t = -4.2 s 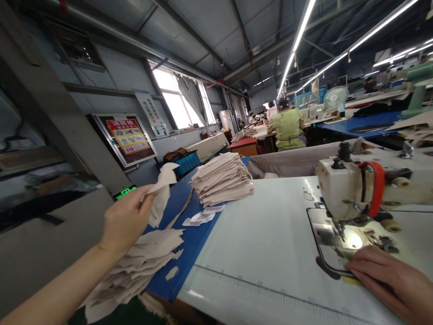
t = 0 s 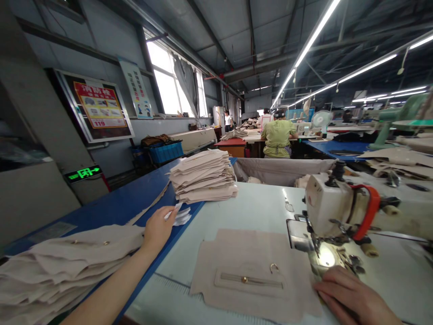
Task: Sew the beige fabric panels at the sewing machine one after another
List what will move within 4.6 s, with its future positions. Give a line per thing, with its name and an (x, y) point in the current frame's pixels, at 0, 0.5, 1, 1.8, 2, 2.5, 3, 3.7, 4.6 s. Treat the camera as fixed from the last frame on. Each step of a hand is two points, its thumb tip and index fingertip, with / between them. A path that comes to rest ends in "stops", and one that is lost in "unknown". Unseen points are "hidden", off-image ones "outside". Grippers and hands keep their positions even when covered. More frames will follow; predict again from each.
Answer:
beige fabric panel with zipper: (254, 274) (254, 274) (262, 268) (267, 259) (267, 258) (266, 255) (262, 257) (270, 242) (273, 239)
small white label: (173, 211) (290, 257) (271, 252) (281, 248) (282, 247) (279, 248) (276, 251) hidden hidden
left hand: (176, 209)/(178, 213) (280, 259)/(282, 268) (299, 271)/(308, 278) (310, 267)/(316, 278) (311, 268)/(317, 277) (301, 267)/(315, 277) (304, 282)/(312, 273) (313, 266)/(322, 257) (315, 263)/(322, 253)

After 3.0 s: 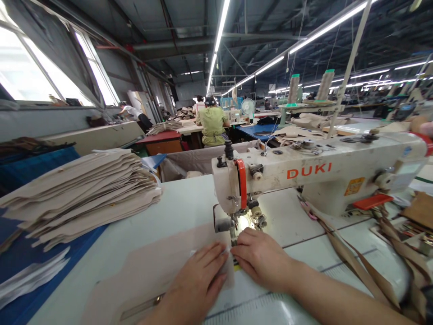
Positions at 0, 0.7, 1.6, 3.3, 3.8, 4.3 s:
beige fabric panel with zipper: (162, 278) (177, 252) (181, 247) (21, 129) (89, 161) (71, 172)
left hand: (221, 268)/(230, 254) (232, 247)/(239, 233) (233, 243)/(239, 229) (24, 136)/(21, 131) (85, 170)/(79, 164) unknown
right hand: (237, 257)/(236, 261) (241, 238)/(243, 243) (240, 237)/(243, 242) (240, 252)/(238, 260) (239, 254)/(237, 264) (244, 263)/(236, 261)

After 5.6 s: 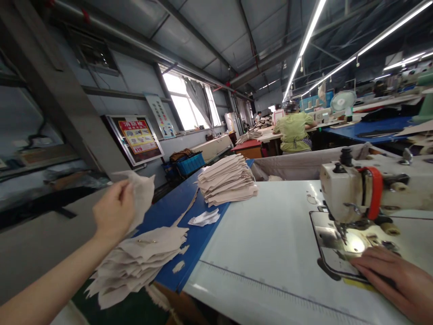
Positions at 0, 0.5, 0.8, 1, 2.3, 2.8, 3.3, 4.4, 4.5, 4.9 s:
beige fabric panel with zipper: (135, 197) (260, 262) (268, 249) (266, 248) (280, 250) (280, 250) (280, 250) (284, 244) (284, 243) (287, 236)
small white label: hidden hidden hidden hidden hidden (202, 216) (223, 206) (316, 240) (327, 243) (333, 243)
left hand: (133, 189)/(135, 184) (300, 299)/(308, 286) (318, 278)/(318, 269) (308, 266)/(313, 248) unknown
right hand: (358, 266)/(348, 269) (355, 256)/(355, 269) (351, 256)/(352, 267) (347, 268)/(338, 269) (347, 272)/(339, 276) (347, 274)/(336, 272) (345, 274)/(338, 275) (349, 269)/(344, 272) stops

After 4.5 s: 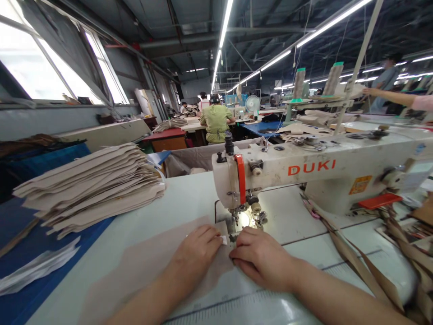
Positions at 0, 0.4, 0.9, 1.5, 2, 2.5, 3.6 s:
beige fabric panel with zipper: (162, 273) (167, 262) (167, 255) (167, 257) (165, 262) (168, 262) (183, 240)
left hand: (218, 240)/(223, 248) (218, 237)/(226, 245) (214, 237)/(225, 243) (215, 241)/(225, 245) (216, 244)/(227, 245) (221, 258)/(230, 240) (230, 238)/(239, 225)
right hand: (235, 261)/(231, 265) (234, 259)/(232, 263) (235, 261)/(232, 264) (235, 260)/(233, 265) (234, 251)/(231, 252) (234, 247)/(235, 251) (242, 232)/(243, 238)

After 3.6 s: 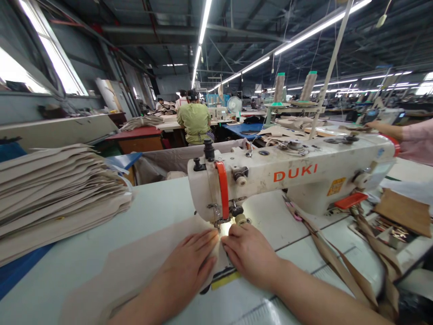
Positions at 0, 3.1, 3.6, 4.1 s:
beige fabric panel with zipper: (152, 269) outside stops
right hand: (226, 246)/(227, 253) (229, 273)/(223, 267) (230, 272)/(224, 266) (225, 264)/(219, 273)

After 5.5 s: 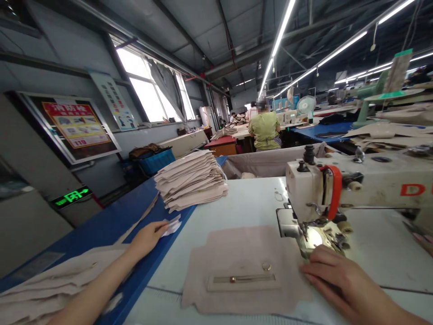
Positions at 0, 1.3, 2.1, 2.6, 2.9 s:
beige fabric panel with zipper: (245, 271) (245, 271) (245, 271) (237, 262) (236, 259)
small white label: (170, 225) (160, 229) (230, 245) (290, 260) (296, 261)
left hand: (168, 220)/(170, 220) (166, 225)/(169, 228) (248, 255)/(255, 250) (280, 258)/(288, 267) (289, 261)/(294, 273)

